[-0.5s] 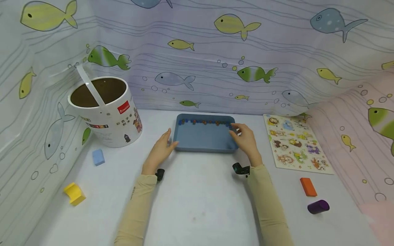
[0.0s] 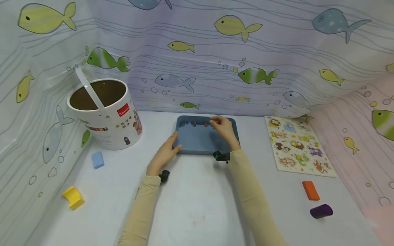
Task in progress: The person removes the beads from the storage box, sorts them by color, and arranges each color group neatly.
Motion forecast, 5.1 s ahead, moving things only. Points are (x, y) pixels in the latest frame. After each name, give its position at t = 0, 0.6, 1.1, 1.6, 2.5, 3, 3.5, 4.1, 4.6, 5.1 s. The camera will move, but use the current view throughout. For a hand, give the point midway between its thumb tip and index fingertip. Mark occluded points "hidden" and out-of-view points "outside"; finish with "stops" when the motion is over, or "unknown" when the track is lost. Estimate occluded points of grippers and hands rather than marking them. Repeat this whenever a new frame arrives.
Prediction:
amber glass bead: hidden hidden hidden (194, 129) (181, 144) (172, 165) stops
right hand: (206, 120) (191, 121) (190, 123) (191, 129) (176, 146) (168, 167) (167, 169) (167, 167) (174, 146) (181, 129)

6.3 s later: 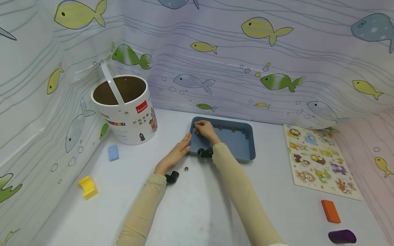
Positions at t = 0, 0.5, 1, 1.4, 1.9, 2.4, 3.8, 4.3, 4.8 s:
blue glass bead: hidden hidden (194, 132) (199, 133) (205, 138) (203, 150) (184, 182) stops
right hand: (191, 125) (190, 128) (191, 132) (195, 134) (202, 139) (199, 151) (180, 183) (194, 153) (202, 128)

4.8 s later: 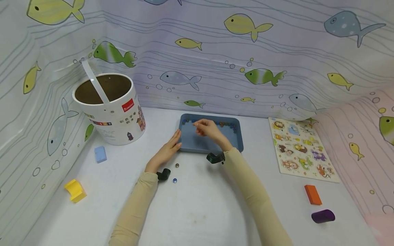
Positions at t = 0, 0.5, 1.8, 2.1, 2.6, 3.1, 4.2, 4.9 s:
blue glass bead: hidden hidden (196, 126) (198, 126) (193, 133) (187, 159) (182, 180) (182, 180)
right hand: (191, 125) (192, 119) (192, 127) (193, 127) (188, 134) (182, 161) (176, 173) (187, 125)

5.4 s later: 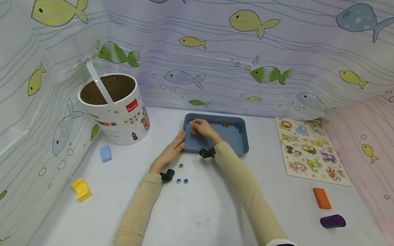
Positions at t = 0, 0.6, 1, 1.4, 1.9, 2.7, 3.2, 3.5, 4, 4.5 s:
amber glass bead: hidden hidden hidden (188, 126) (191, 136) (188, 166) stops
right hand: (187, 124) (183, 123) (183, 128) (184, 126) (186, 137) (183, 168) (183, 162) (187, 145) (199, 117) (201, 115)

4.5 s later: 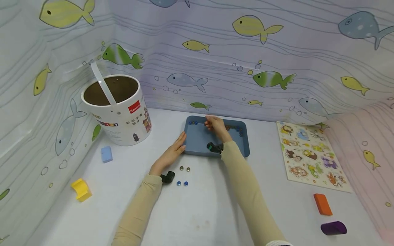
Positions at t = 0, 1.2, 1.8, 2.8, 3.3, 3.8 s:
red glass bead: hidden (205, 127) (208, 127) (196, 168) stops
right hand: (202, 117) (201, 127) (203, 127) (192, 169) (191, 171) (193, 161)

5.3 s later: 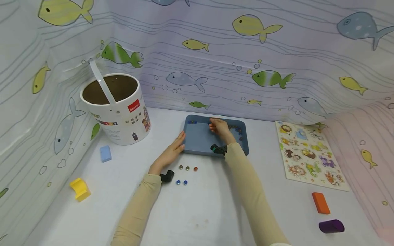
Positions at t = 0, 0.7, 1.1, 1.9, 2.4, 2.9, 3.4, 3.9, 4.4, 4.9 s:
blue glass bead: hidden hidden hidden (205, 129) (201, 152) (194, 182) stops
right hand: (208, 120) (205, 124) (200, 126) (200, 130) (196, 153) (189, 184) (187, 186) (196, 168) (214, 131) (214, 118)

